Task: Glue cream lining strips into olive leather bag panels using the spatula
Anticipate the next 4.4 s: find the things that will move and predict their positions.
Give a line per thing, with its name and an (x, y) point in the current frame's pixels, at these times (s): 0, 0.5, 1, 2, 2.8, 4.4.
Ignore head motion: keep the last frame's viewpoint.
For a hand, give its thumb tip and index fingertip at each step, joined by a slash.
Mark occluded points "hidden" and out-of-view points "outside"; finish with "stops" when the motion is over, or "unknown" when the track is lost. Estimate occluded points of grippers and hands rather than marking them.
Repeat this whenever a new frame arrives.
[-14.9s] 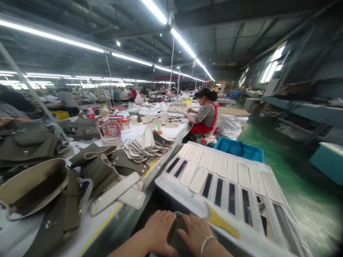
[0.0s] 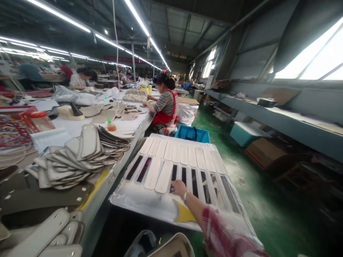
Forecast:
olive leather bag shell with open end: (173, 248) (173, 248) (173, 248) outside outside outside
cream lining strip: (164, 176) (171, 175) (172, 190) (140, 246) outside outside

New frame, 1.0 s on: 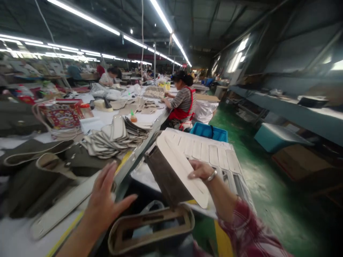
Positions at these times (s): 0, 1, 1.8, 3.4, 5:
olive leather bag shell with open end: (152, 232) outside (142, 247) (148, 234) (158, 237)
cream lining strip: (182, 168) (155, 202) (146, 231) (151, 224) (159, 222)
left hand: (135, 189)/(120, 159) (127, 229)/(128, 225) (121, 229)/(122, 206) (166, 244)/(178, 226) (126, 231)/(121, 216)
right hand: (191, 176)/(179, 168) (174, 224)/(166, 191) (159, 256)/(148, 223) (191, 212)/(183, 210) unknown

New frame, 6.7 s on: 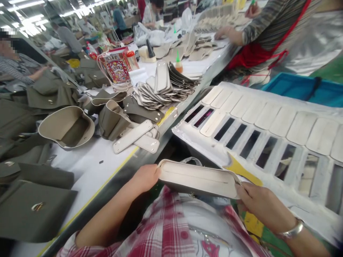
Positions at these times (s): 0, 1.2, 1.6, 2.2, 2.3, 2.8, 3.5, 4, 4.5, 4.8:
olive leather bag shell with open end: (197, 188) (198, 190) (196, 190) (196, 188) (195, 190) (195, 193) (191, 189) (189, 186) (194, 193) (192, 192)
cream lining strip: (197, 179) (198, 179) (197, 179) (197, 177) (196, 179) (195, 183) (191, 181) (190, 178) (195, 181) (193, 181)
left hand: (160, 168)/(157, 178) (162, 168)/(159, 175) (158, 166)/(159, 174) (165, 166)/(157, 173) (164, 166)/(158, 174) (213, 203)/(217, 190) (227, 213)/(232, 197) (230, 216)/(234, 197) (160, 172)/(155, 174) (167, 170)/(162, 168)

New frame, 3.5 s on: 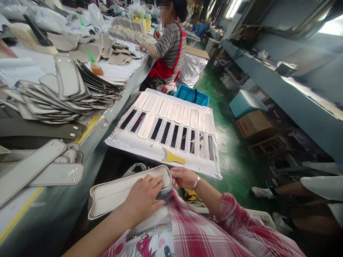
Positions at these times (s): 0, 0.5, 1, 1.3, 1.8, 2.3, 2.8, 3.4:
cream lining strip: (130, 191) (128, 189) (134, 190) (132, 191) (136, 190) (137, 189) (135, 190) (131, 191)
left hand: (164, 201)/(165, 185) (165, 203)/(166, 185) (85, 206)/(79, 212) (97, 197)/(90, 197) (150, 171)/(155, 175) (148, 178)/(156, 171) (132, 178)/(145, 174) (116, 185)/(131, 177)
right hand: (171, 172)/(173, 176) (162, 174)/(170, 177) (162, 176)/(169, 180) (163, 176)/(170, 177) (161, 166)/(159, 169) (162, 167)/(161, 171) (158, 169)/(154, 169) (135, 175)/(131, 177)

